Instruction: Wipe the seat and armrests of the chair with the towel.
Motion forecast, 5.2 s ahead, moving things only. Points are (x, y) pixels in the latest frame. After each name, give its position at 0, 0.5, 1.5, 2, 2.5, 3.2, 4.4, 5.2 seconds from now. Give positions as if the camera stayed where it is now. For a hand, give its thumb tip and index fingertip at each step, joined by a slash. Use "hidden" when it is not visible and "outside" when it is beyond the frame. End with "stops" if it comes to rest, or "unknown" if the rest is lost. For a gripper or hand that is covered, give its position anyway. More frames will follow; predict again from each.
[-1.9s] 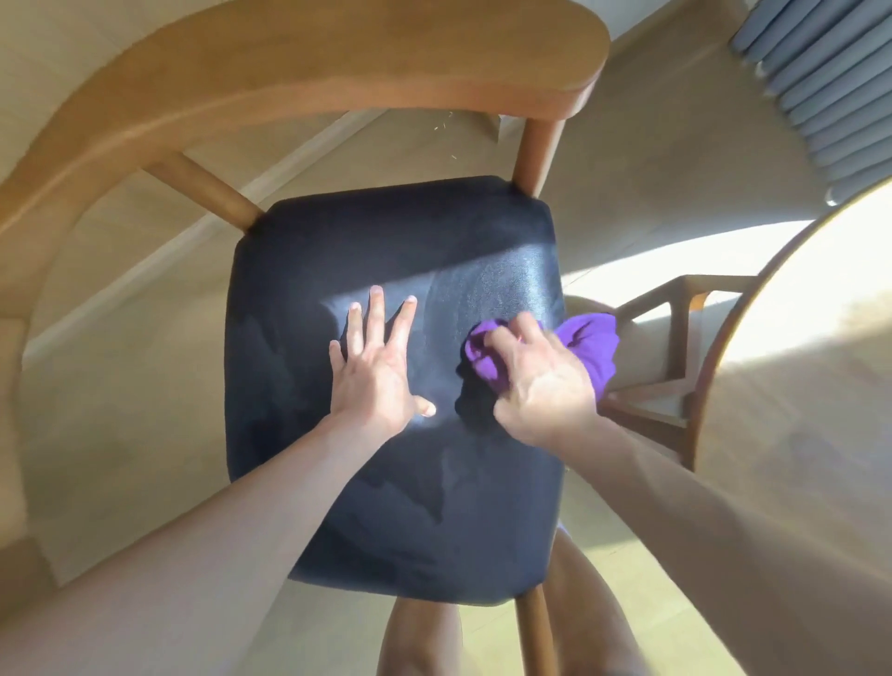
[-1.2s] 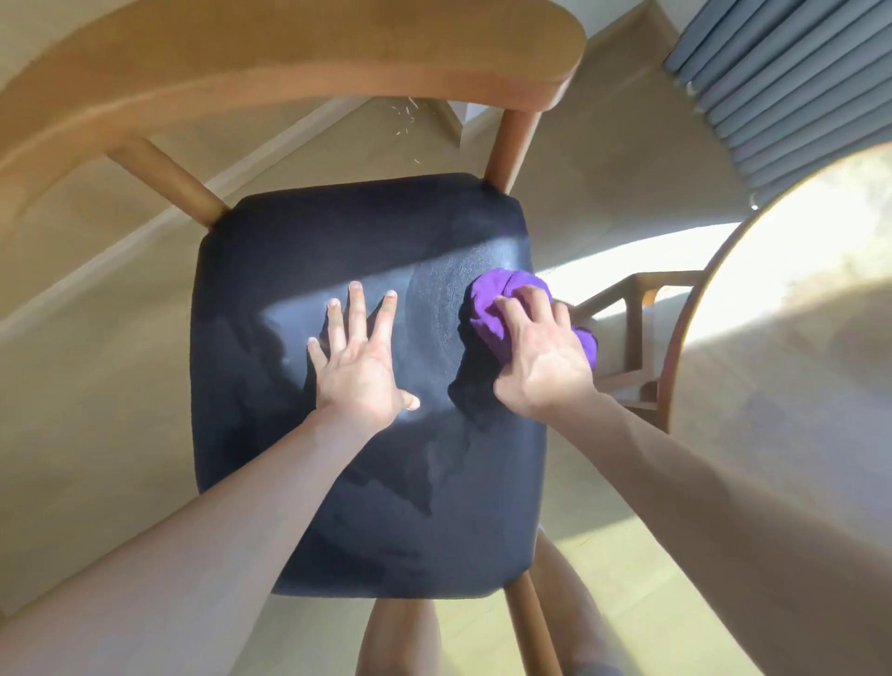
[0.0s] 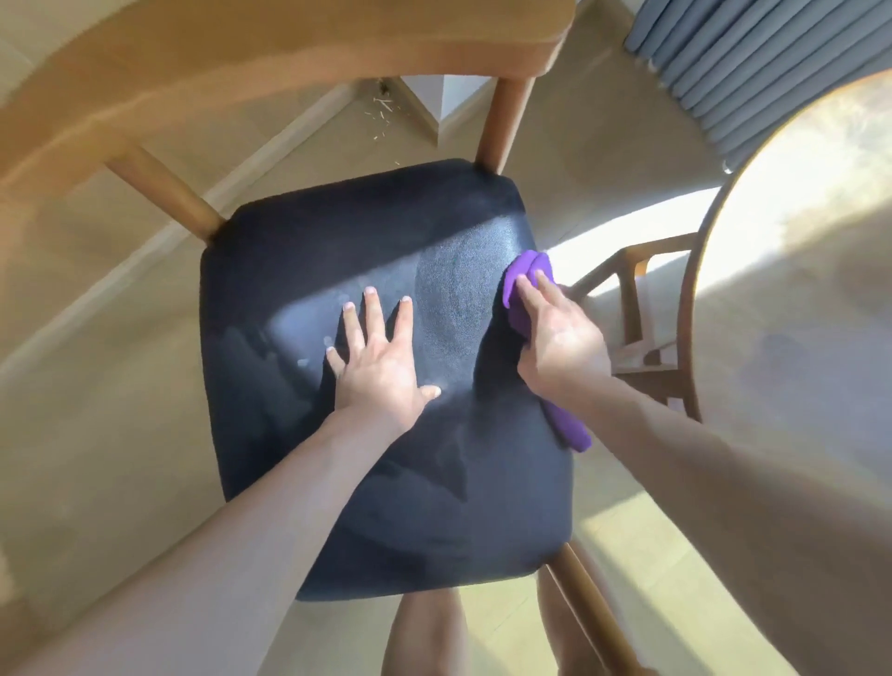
purple towel: (544, 342) (541, 386) (567, 450) (570, 443) (587, 413) (595, 487) (616, 504) (617, 599)
left hand: (437, 385)/(400, 291) (454, 467)/(431, 346) (437, 460)/(462, 383) (482, 535)/(468, 411) (485, 534)/(472, 409) (490, 550)/(503, 449) stops
right hand: (537, 341)/(521, 286) (533, 349)/(510, 308) (567, 511)/(516, 468) (571, 501)/(536, 439) (553, 443)/(527, 377) (578, 524)/(558, 455) (593, 561)/(565, 503) (563, 555)/(576, 564)

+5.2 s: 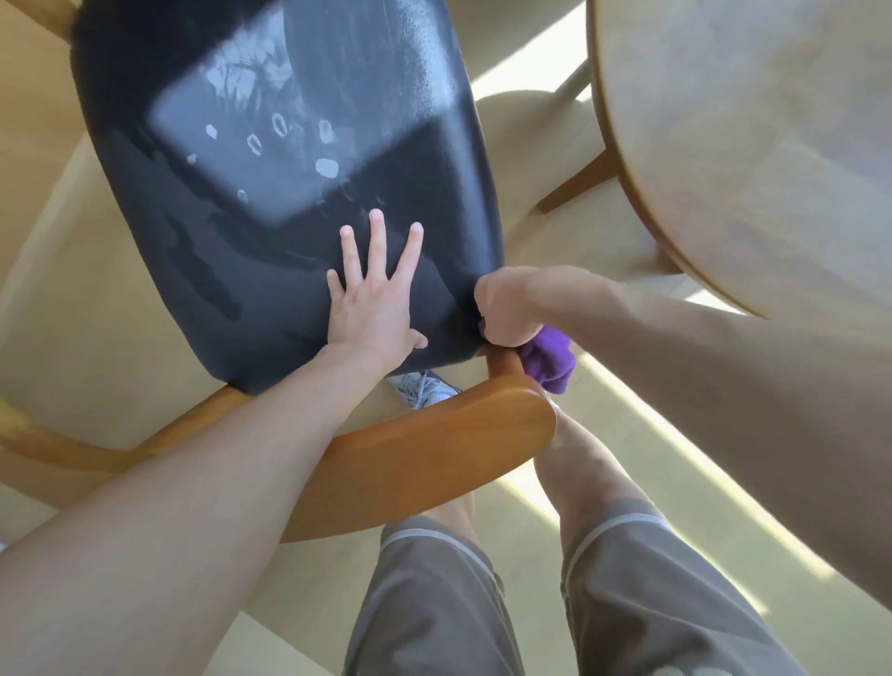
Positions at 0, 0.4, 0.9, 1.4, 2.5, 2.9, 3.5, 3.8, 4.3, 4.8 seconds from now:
purple towel: (544, 357) (440, 207) (456, 276) (436, 275) (400, 285) (453, 260) (453, 269) (425, 274) (408, 276) (440, 253)
left hand: (423, 341)/(411, 223) (343, 293)/(296, 216) (310, 388)/(317, 402) (296, 404)/(292, 424) (325, 420)/(342, 442) (325, 417)/(342, 437) (322, 421)/(343, 441) (327, 418)/(346, 434) (330, 406)/(350, 428) (327, 410)/(346, 435)
right hand: (487, 322)/(502, 331) (412, 174)/(390, 151) (440, 275)/(431, 279) (435, 341)/(402, 342) (352, 298)/(295, 295) (495, 310)/(496, 321) (487, 316)/(481, 332) (451, 345)/(404, 386) (390, 328)/(351, 354) (489, 315)/(493, 319)

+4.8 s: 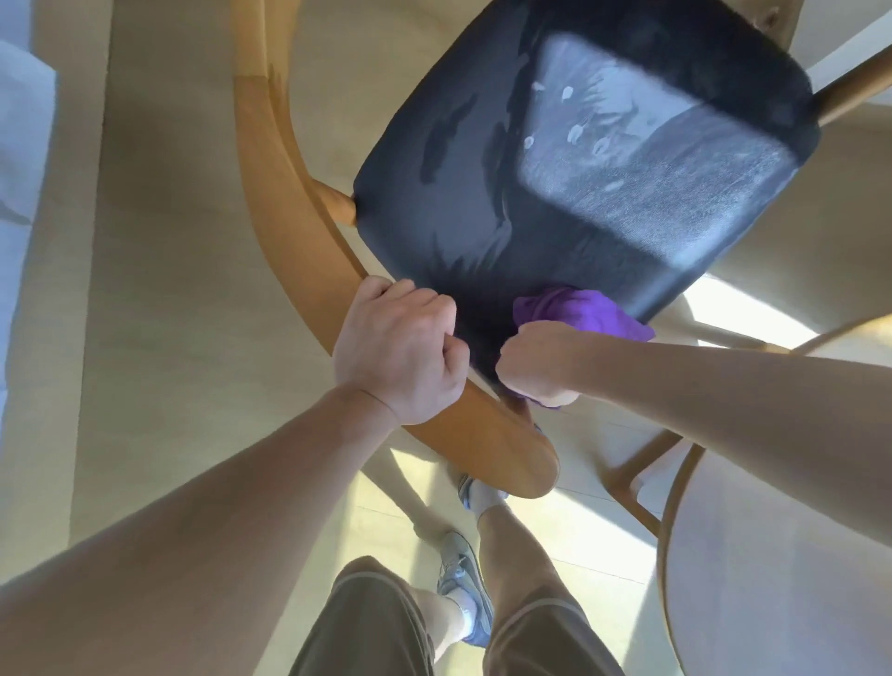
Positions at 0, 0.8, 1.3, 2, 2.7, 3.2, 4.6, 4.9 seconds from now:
purple towel: (576, 323) (587, 269) (543, 312) (531, 265) (515, 233) (551, 293) (545, 286) (489, 261)
right hand: (547, 386)/(549, 392) (583, 208)/(560, 164) (499, 260)/(474, 259) (499, 196)/(477, 163) (452, 258)/(439, 200) (466, 343)/(454, 333) (480, 371)/(468, 366) (419, 282)/(393, 266)

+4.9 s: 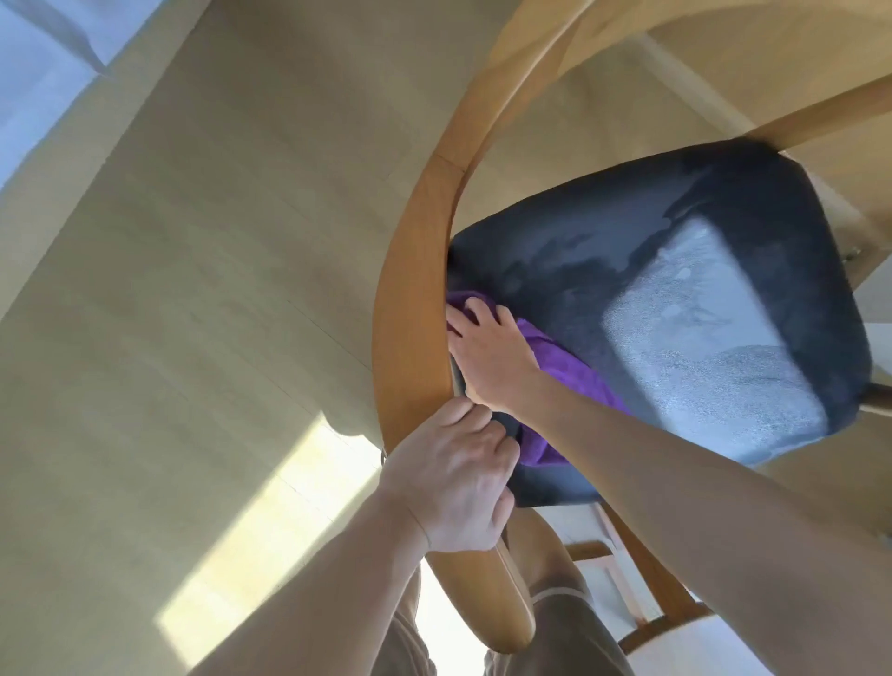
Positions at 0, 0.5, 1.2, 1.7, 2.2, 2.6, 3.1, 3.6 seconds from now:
purple towel: (541, 379) (550, 411) (537, 371) (540, 313) (540, 328) (566, 334) (566, 331) (548, 329)
left hand: (498, 478)/(480, 477) (469, 325)/(462, 309) (470, 312)/(455, 314) (464, 313)/(460, 308) (467, 312)/(460, 299) (465, 322)/(456, 316) (470, 321)/(459, 317) (471, 328)/(452, 327)
right hand: (470, 362)/(452, 332) (486, 341)/(468, 312) (452, 322)/(443, 315) (447, 291)/(445, 268) (419, 306)/(412, 277) (473, 334)/(460, 313) (495, 340)/(474, 326) (511, 283)/(484, 247)

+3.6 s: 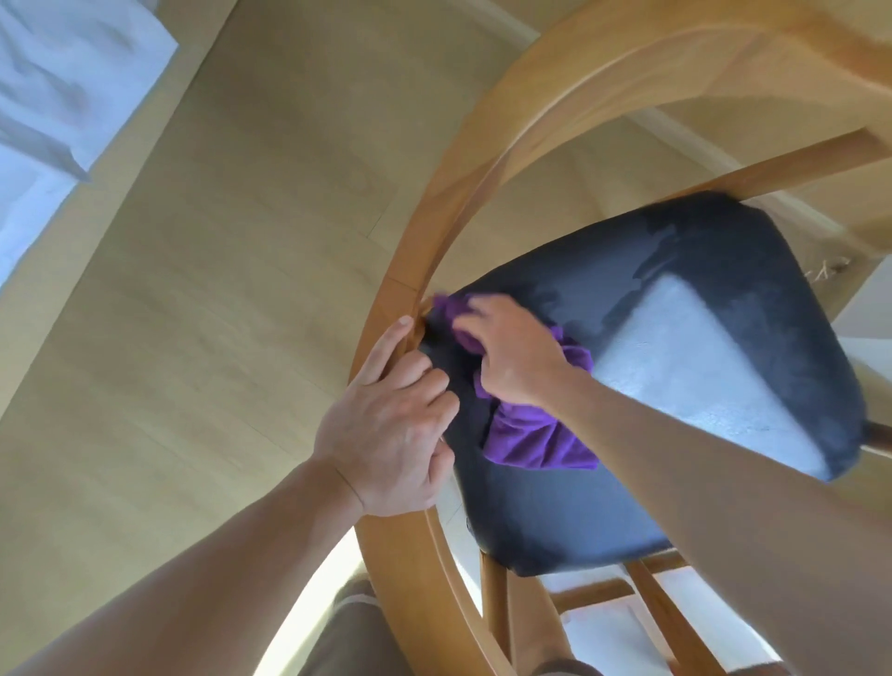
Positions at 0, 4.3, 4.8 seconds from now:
purple towel: (530, 401) (593, 380) (575, 385)
right hand: (488, 357)/(459, 323) (668, 341)/(674, 313) (597, 325)/(623, 274)

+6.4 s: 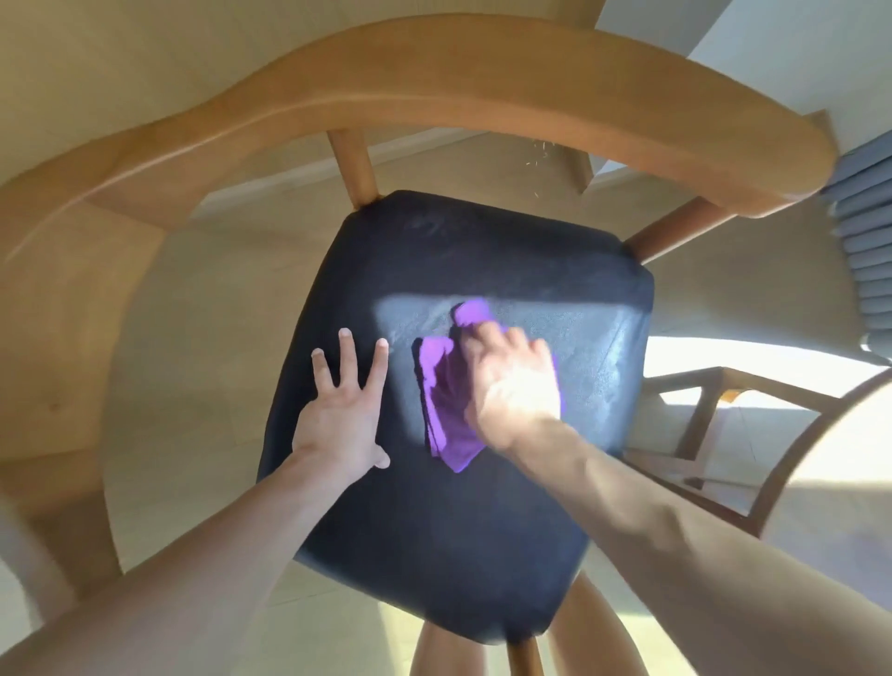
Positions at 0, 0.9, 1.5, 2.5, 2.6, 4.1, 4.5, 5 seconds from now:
purple towel: (474, 387) (527, 432) (503, 348) (482, 318) (480, 324) hidden hidden outside
left hand: (387, 454)/(383, 336) (385, 456)/(382, 335) (383, 454)/(384, 337) (390, 451)/(389, 335) (383, 447)/(387, 336) outside unknown
right hand: (478, 387)/(467, 341) (560, 363)/(536, 317) (472, 239)/(475, 217) (453, 204)/(455, 184) (431, 219)/(446, 195) unknown

